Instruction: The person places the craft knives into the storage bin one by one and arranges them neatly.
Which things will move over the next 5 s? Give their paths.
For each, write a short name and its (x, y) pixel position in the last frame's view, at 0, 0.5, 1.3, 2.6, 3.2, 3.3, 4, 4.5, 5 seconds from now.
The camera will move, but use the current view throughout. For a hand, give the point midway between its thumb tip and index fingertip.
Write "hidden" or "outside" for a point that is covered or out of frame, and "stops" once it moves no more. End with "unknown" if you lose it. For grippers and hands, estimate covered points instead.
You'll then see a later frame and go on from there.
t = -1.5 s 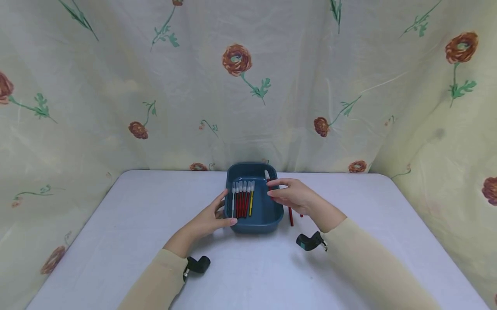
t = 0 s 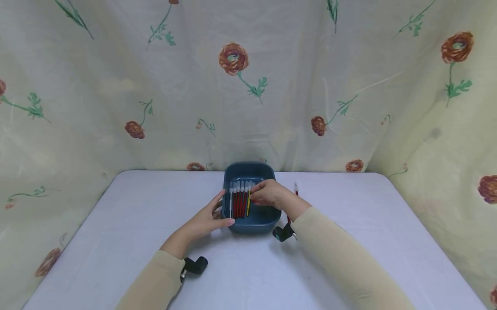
red craft knife with clear cap: (253, 196) (254, 197) (263, 201) stops
right hand: (256, 192) (258, 191) (274, 185) (298, 200) (299, 203) (299, 204) (299, 204) (299, 202) (298, 195)

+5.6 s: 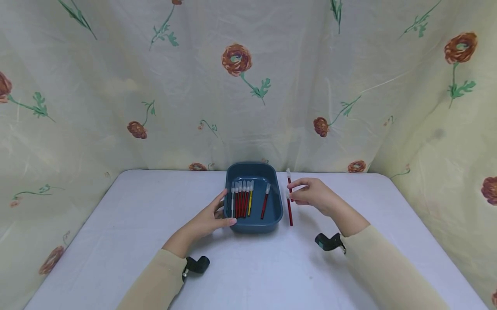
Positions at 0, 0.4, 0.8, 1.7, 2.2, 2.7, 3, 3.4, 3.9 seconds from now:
red craft knife with clear cap: (290, 185) (282, 185) (271, 186) (257, 193) (255, 196) (254, 197) (254, 198) (258, 198) (263, 199)
right hand: (291, 189) (284, 189) (273, 190) (260, 192) (257, 193) (256, 194) (257, 195) (259, 194) (267, 189)

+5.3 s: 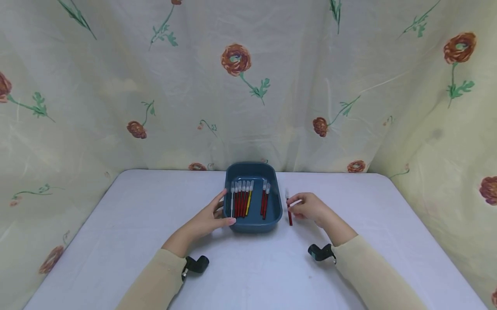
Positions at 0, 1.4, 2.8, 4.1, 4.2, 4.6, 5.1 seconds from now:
red craft knife with clear cap: (289, 208) (293, 207) (290, 192) (263, 189) (261, 189) (256, 193) (254, 195)
right hand: (291, 204) (295, 211) (290, 193) (265, 189) (264, 189) (259, 191) (257, 192)

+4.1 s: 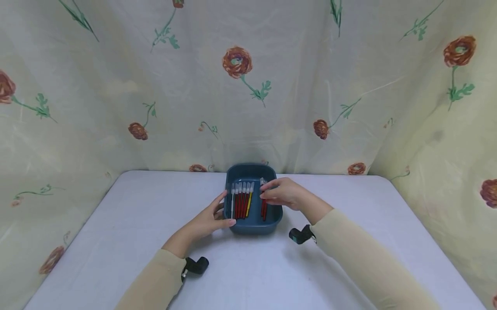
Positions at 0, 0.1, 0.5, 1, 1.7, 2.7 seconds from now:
red craft knife with clear cap: (263, 190) (262, 191) (257, 195) (254, 196) (253, 198) (253, 201)

